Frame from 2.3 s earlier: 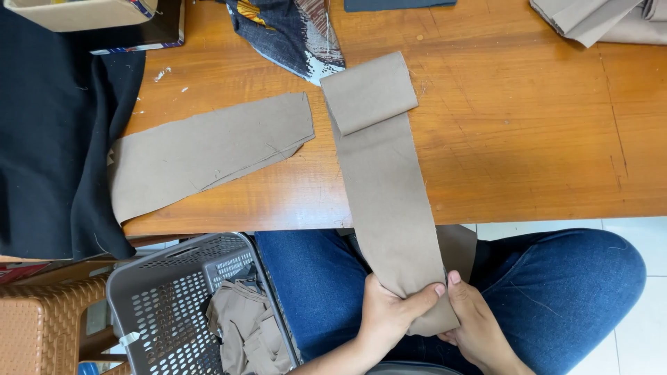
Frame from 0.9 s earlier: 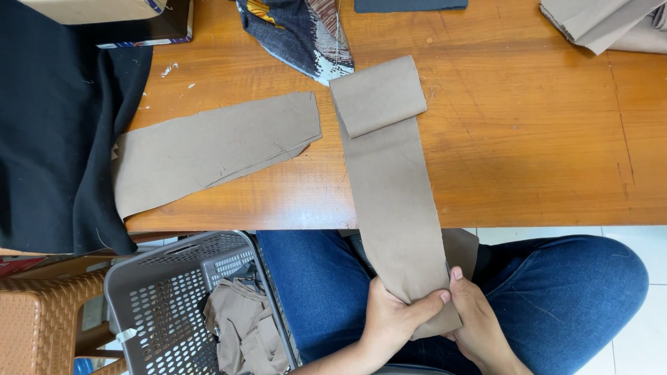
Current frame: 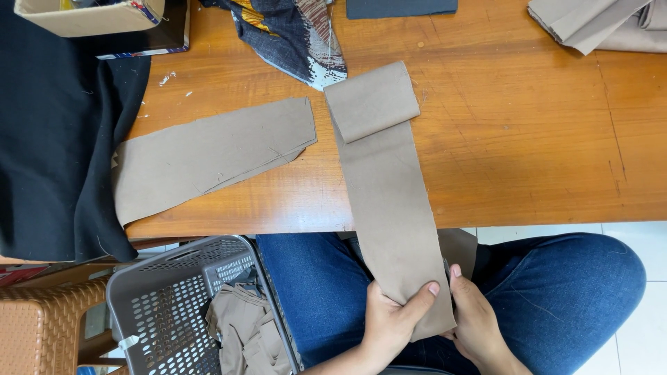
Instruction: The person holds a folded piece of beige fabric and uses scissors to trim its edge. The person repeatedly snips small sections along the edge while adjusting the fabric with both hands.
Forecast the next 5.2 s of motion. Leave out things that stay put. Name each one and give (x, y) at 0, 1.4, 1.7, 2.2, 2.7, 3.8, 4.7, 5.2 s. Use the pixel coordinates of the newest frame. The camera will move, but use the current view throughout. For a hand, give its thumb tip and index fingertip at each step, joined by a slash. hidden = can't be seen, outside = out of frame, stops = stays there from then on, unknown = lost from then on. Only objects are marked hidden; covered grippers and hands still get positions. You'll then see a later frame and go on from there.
long folded beige fabric strip: (390, 201) (390, 200) (388, 205) (393, 207) (395, 207) (397, 208) (392, 215) (396, 217)
small black thread snips: (449, 281) (467, 289) (465, 305) (474, 296) (473, 269) (472, 298) (469, 305) (460, 315)
left hand: (434, 285)/(431, 269) (435, 287)/(430, 268) (393, 265)/(395, 238) (421, 269)/(425, 245) (423, 273)/(419, 254) (422, 275)/(420, 257) (421, 266)/(424, 242) (439, 282)/(432, 266)
right hand: (454, 268)/(433, 305) (441, 287)/(434, 283) (434, 302)/(433, 308) (452, 292)/(440, 292) (441, 266)/(440, 269) (444, 295)/(443, 301) (442, 299)/(442, 309) (467, 303)/(436, 303)

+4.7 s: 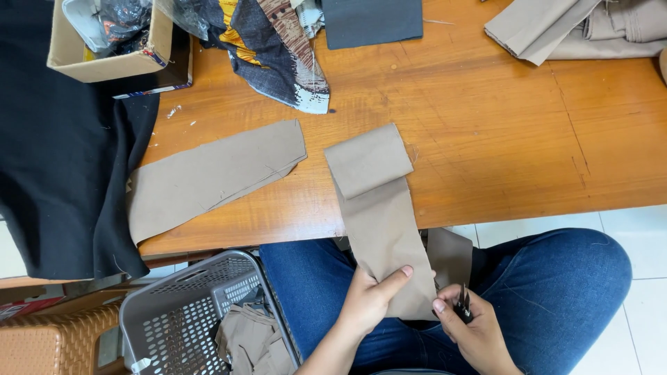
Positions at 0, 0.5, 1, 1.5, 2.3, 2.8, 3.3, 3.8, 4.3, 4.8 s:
long folded beige fabric strip: (382, 224) (384, 224) (385, 227) (389, 229) (392, 230) (392, 233) stops
small black thread snips: (463, 306) (454, 316) (451, 303) (448, 310) (449, 308) (450, 309) (450, 311) stops
left hand: (410, 269)/(413, 246) (427, 283)/(420, 269) (430, 284)/(427, 262) (433, 286)/(428, 266) (433, 285)/(427, 274) stops
right hand: (436, 303)/(438, 313) (458, 303)/(431, 306) (458, 280)/(426, 288) (449, 284)/(442, 327) (449, 281)/(443, 325) (450, 281)/(441, 322) (450, 280)/(444, 325) (450, 280)/(440, 319) (450, 282)/(430, 315) (450, 281)/(430, 318)

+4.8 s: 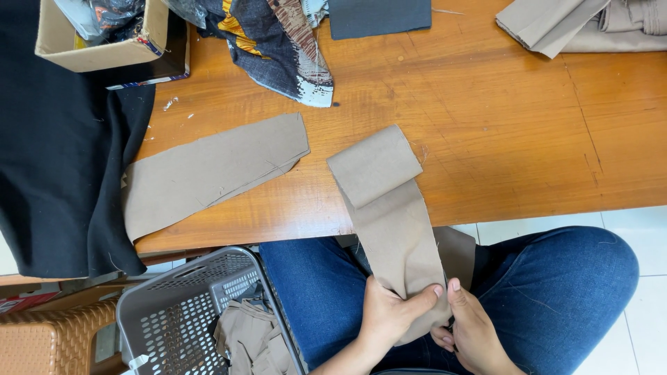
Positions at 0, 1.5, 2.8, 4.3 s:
small black thread snips: (451, 315) hidden hidden (454, 297)
right hand: (453, 280)/(432, 317) (452, 277)/(437, 314) (451, 276)/(438, 314) (452, 266)/(434, 300)

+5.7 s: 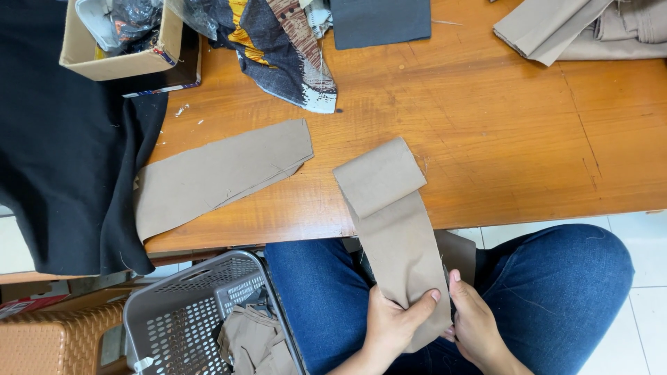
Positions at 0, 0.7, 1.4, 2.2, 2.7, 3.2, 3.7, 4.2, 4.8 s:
small black thread snips: (451, 299) hidden hidden (454, 276) (466, 302) (460, 302) (460, 305) (452, 309) (453, 310)
left hand: (436, 292)/(432, 283) (435, 292)/(430, 277) (436, 293)/(431, 274) (441, 299)/(436, 269) (395, 266)/(398, 243) (433, 283)/(431, 261) (433, 283)/(421, 255) (432, 284)/(427, 261) (434, 282)/(425, 265)
right hand: (453, 272)/(434, 306) (451, 270)/(432, 303) (452, 265)/(428, 294) (451, 281)/(428, 277) (439, 297)/(440, 309) (435, 301)/(436, 313) (444, 303)/(442, 313) (453, 284)/(436, 329) (453, 283)/(433, 324)

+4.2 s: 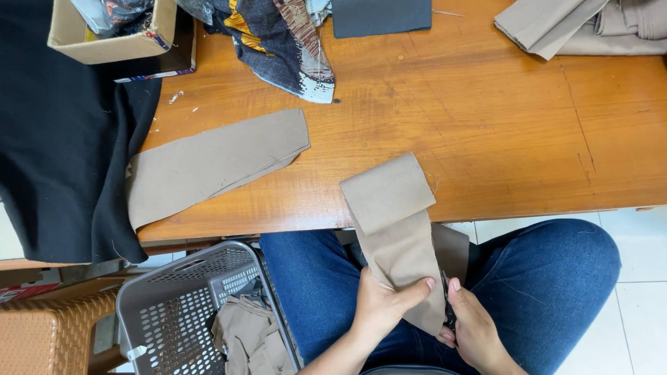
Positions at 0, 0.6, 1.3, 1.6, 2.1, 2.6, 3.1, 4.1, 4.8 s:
right hand: (451, 279)/(433, 324) (451, 279)/(430, 319) (451, 279)/(430, 318) (450, 278)/(427, 313) (452, 279)/(429, 315) (452, 274)/(429, 316) (451, 274)/(429, 316) (451, 274)/(432, 317) (450, 274)/(432, 311)

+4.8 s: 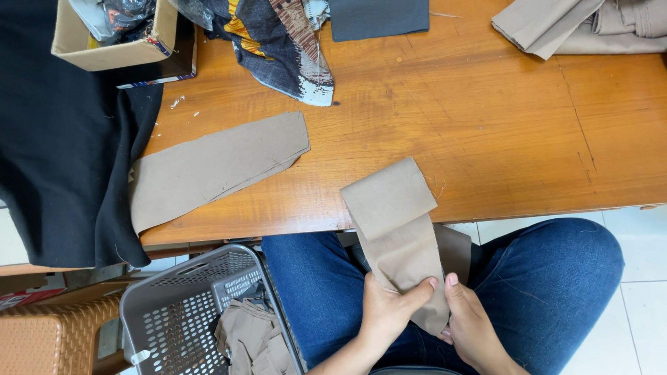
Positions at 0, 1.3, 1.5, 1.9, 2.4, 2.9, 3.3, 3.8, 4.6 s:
right hand: (449, 275)/(432, 311) (453, 269)/(430, 306) (453, 269)/(429, 303) (453, 269)/(423, 299) (454, 268)/(424, 292) (453, 266)/(415, 274) (454, 266)/(412, 270) (452, 266)/(412, 277) (454, 265)/(415, 266)

